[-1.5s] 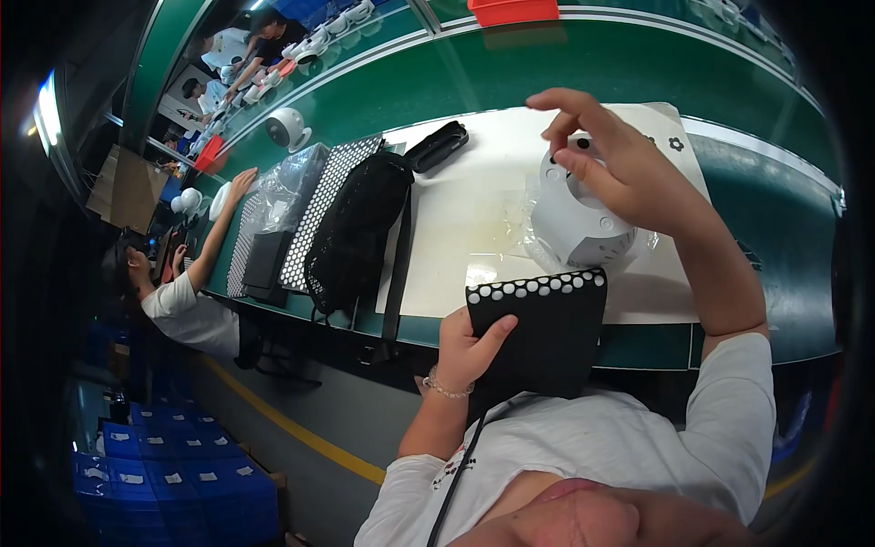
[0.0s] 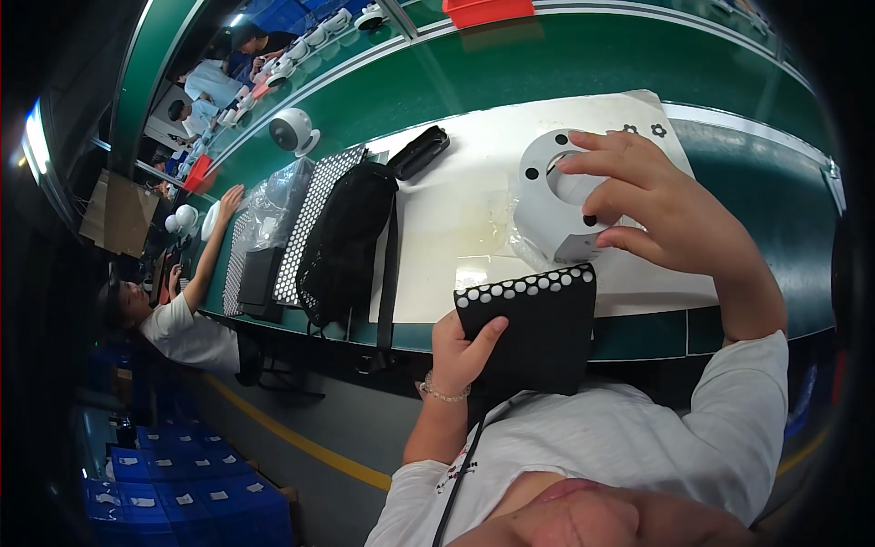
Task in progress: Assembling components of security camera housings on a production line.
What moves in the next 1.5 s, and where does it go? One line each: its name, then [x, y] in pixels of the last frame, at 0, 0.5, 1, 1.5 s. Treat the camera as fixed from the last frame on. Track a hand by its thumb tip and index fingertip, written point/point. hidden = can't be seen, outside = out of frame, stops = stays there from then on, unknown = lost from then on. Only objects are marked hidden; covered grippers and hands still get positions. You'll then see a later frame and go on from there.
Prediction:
black adhesive pad sheet: [530, 330] [526, 328] [514, 341] [520, 330]
left hand: [503, 318]/[496, 313] [498, 320]/[492, 319] [474, 333]/[478, 311] [485, 317]/[483, 317]
right hand: [610, 236]/[612, 216] [595, 242]/[589, 230] [561, 316]/[548, 286] [591, 296]/[600, 288]

